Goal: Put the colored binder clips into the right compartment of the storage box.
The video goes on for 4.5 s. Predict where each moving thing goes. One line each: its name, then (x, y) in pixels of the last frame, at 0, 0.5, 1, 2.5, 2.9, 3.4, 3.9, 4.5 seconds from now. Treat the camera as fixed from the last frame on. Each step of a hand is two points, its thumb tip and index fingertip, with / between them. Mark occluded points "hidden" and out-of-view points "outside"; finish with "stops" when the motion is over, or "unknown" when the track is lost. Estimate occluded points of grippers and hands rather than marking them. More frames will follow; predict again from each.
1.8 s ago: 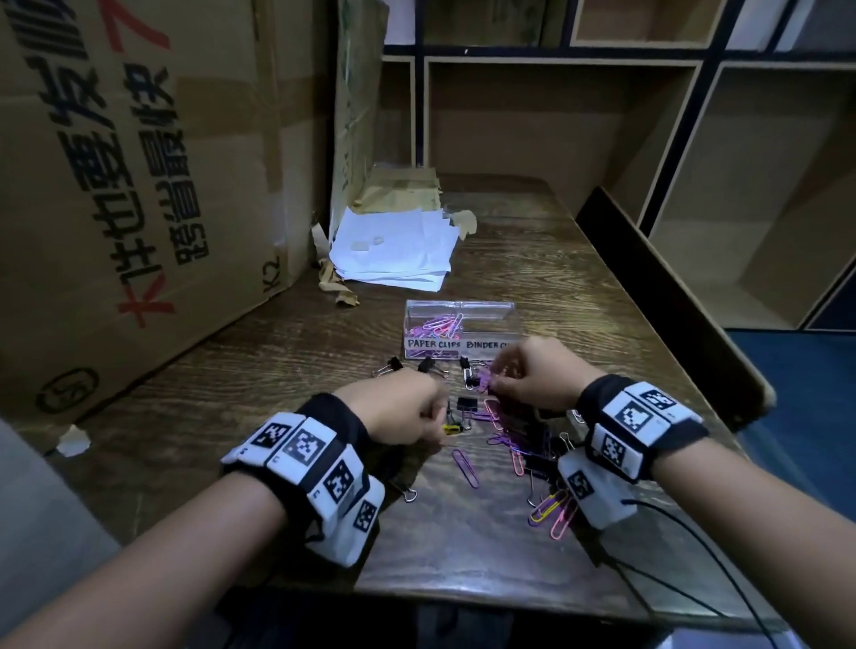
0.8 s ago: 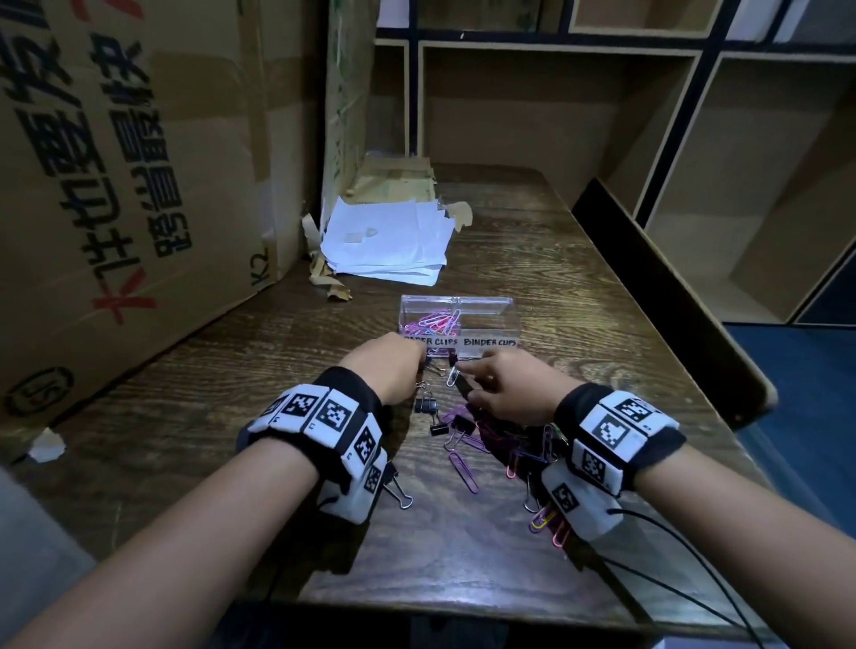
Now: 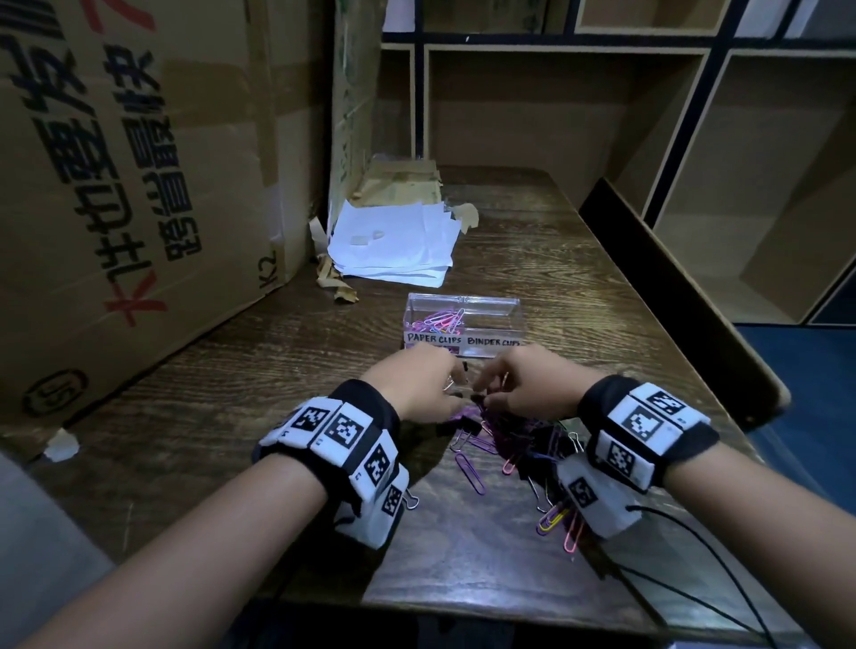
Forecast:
yellow and white paper clips: hidden (443, 385) (440, 361) hidden hidden hidden hidden hidden
bunch of pink paper clips: hidden (493, 427) (485, 427) (480, 417) (485, 418) (480, 326) (438, 313) hidden
left hand: (463, 395)/(460, 379) (434, 376)/(425, 387) (446, 369)/(430, 368) (467, 410)/(457, 406) (450, 353)/(443, 371) (415, 304)/(432, 290) (427, 260)/(438, 286) (445, 339)/(446, 336)
right hand: (483, 402)/(469, 391) (511, 414)/(509, 410) (490, 413)/(504, 405) (486, 412)/(500, 417) (478, 424)/(494, 427) (483, 302)/(479, 304) (448, 281)/(433, 288) (478, 350)/(462, 325)

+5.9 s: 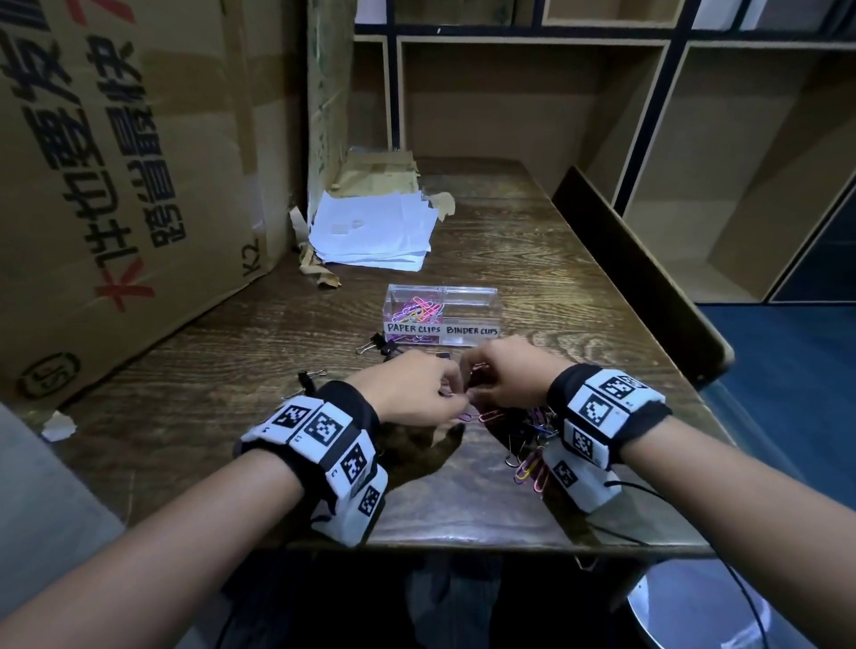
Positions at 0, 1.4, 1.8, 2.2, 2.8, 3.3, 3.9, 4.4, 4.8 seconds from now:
left hand: (462, 400)/(456, 399) (417, 277)/(425, 283) (504, 389)/(512, 391) (452, 382)/(466, 379) (454, 355)/(461, 367) (481, 390)/(470, 392) (466, 367)/(462, 360) (481, 372)/(477, 394) (468, 356)/(482, 375)
right hand: (469, 393)/(465, 384) (461, 283)/(434, 275) (528, 373)/(539, 369) (500, 383)/(497, 378) (523, 362)/(516, 356) (506, 371)/(536, 373) (537, 361)/(512, 350) (496, 405)/(504, 390) (498, 363)/(497, 369)

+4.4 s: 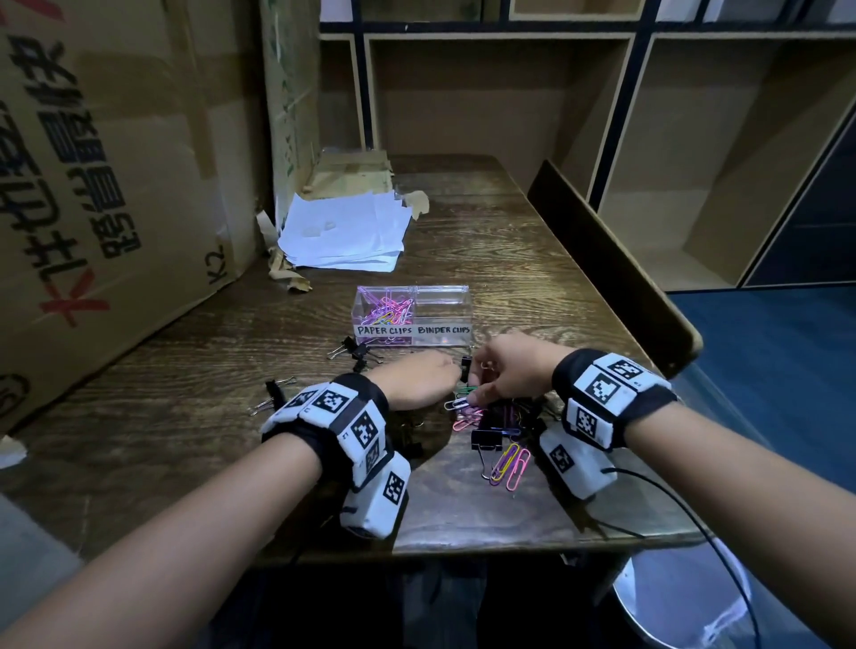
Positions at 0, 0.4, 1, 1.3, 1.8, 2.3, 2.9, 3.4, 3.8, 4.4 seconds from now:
bunch of purple and blue paper clips: (459, 401) (461, 387) (465, 359) (415, 289) (370, 284) hidden hidden hidden hidden hidden
left hand: (451, 371)/(448, 394) (438, 356)/(453, 374) (448, 359)/(428, 384) (402, 282)/(385, 307) (368, 286)/(364, 274) (411, 333)/(419, 336) (457, 418)/(451, 415) (468, 402)/(456, 405) (436, 370)/(447, 368) (432, 343)/(449, 355)
right hand: (468, 404)/(476, 388) (469, 362)/(468, 368) (488, 346)/(468, 351) (441, 287)/(423, 292) (386, 299)/(374, 284) (475, 351)/(461, 345) (510, 398)/(502, 387) (483, 400)/(487, 386) (493, 384)/(496, 372) (490, 383)/(505, 386)

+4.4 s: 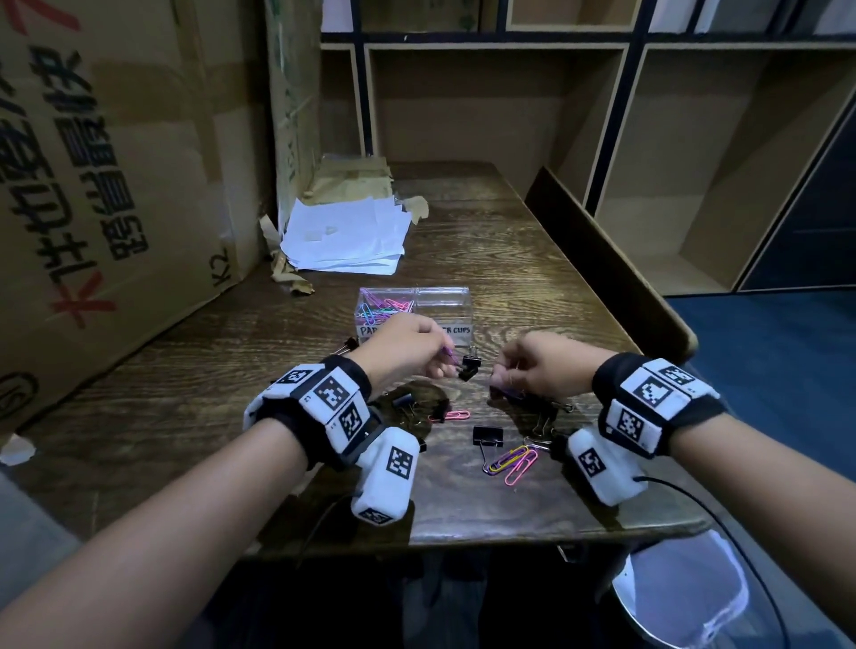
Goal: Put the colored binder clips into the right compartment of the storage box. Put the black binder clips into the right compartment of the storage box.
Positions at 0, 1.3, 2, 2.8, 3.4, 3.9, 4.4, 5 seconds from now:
pink and yellow paper clips: (514, 463) (514, 463) (507, 459) (442, 310) hidden hidden hidden hidden
left hand: (434, 341)/(451, 352) (470, 335)/(470, 339) (488, 412)/(494, 406) (442, 310)/(427, 314) (369, 235)/(374, 270) (420, 284)/(420, 291) (483, 398)/(479, 390) (449, 401)/(461, 392)
right hand: (490, 380)/(505, 383) (534, 326)/(519, 343) (520, 467)/(514, 440) (449, 309)/(459, 312) (374, 258)/(367, 275) (467, 324)/(467, 320) (536, 423)/(534, 393) (487, 407)/(487, 373)

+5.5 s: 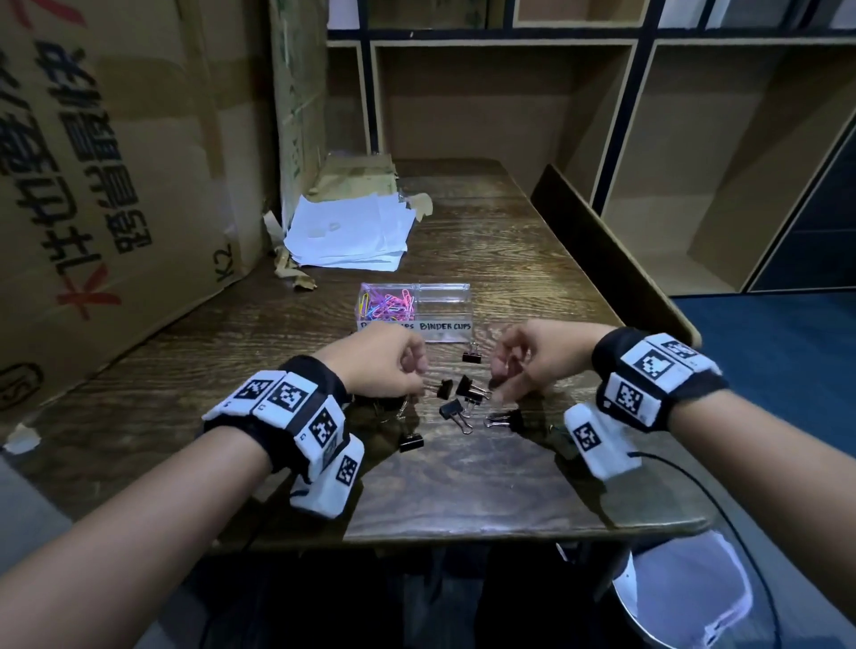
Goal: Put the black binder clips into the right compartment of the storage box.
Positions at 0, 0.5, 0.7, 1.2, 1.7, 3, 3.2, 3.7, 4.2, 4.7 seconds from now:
black binder clip: (292, 393) (301, 399) (305, 402) (308, 387) (303, 390) hidden hidden hidden hidden hidden
black binder clip: hidden (336, 426) (336, 426) (336, 426) (336, 426) (336, 426) (336, 426) (336, 427) (336, 428) (355, 425)
black binder clip: hidden hidden hidden hidden hidden (575, 436) (575, 436) (575, 436) (575, 436) (548, 416)
black binder clip: hidden (454, 377) (454, 377) (453, 376) (457, 371) (474, 271) (464, 270) hidden hidden hidden
left hand: (419, 380)/(423, 374) (303, 402)/(313, 366) (316, 396)/(314, 379) (312, 398)/(302, 377) (307, 406)/(282, 396) (397, 310)/(373, 327) (428, 267)/(416, 283) (435, 279)/(441, 273) (342, 416)/(323, 395) (346, 412)/(341, 395)
right hand: (495, 401)/(498, 376) (477, 393)/(488, 387) (468, 363)/(486, 368) (448, 393)/(464, 377) (449, 386)/(460, 357) (454, 288)/(462, 289) (446, 278)/(458, 285) (459, 288)/(448, 270) (503, 400)/(511, 375) (563, 447)/(541, 416)

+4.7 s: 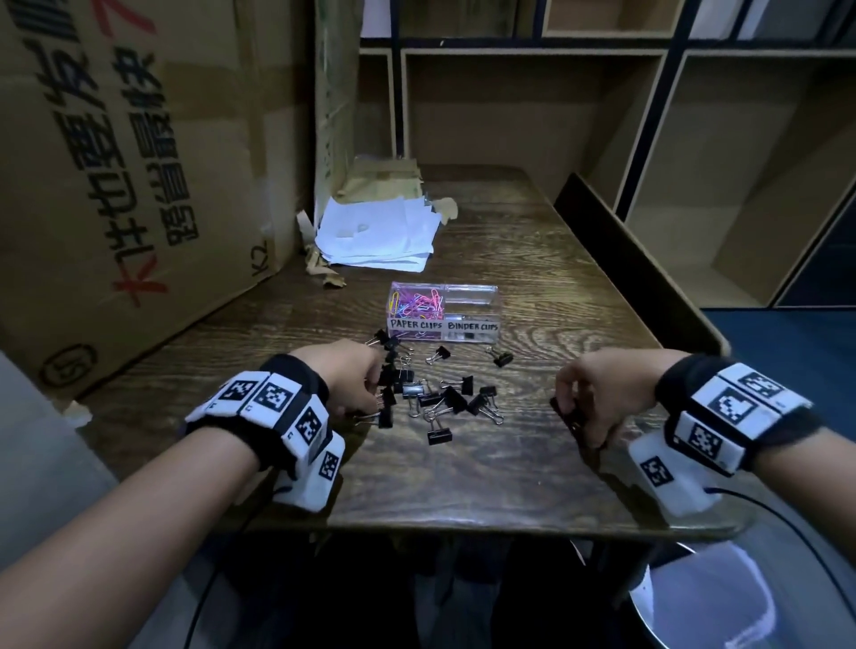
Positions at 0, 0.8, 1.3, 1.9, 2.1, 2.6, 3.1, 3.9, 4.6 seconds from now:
black binder clip: hidden (406, 375) (402, 367) (453, 288) (467, 312) stops
black binder clip: (476, 403) (476, 403) (476, 403) (476, 403) (476, 403) (476, 403) (477, 391) (478, 379) (487, 364)
left hand: (377, 405)/(372, 388) (382, 340)/(385, 353) (415, 369)/(406, 359) (452, 271)/(452, 283) (459, 278)/(464, 286) (457, 290)/(463, 285) (396, 436)/(397, 411) (414, 381)/(404, 378) (418, 328)/(409, 335)
right hand: (591, 448)/(569, 417) (507, 336)/(505, 345) (480, 356)/(494, 347) (473, 274)/(493, 277) (487, 282)/(484, 282) (486, 347)/(480, 342) (480, 395)/(488, 381) (499, 346)/(481, 359) (473, 348)/(489, 359)

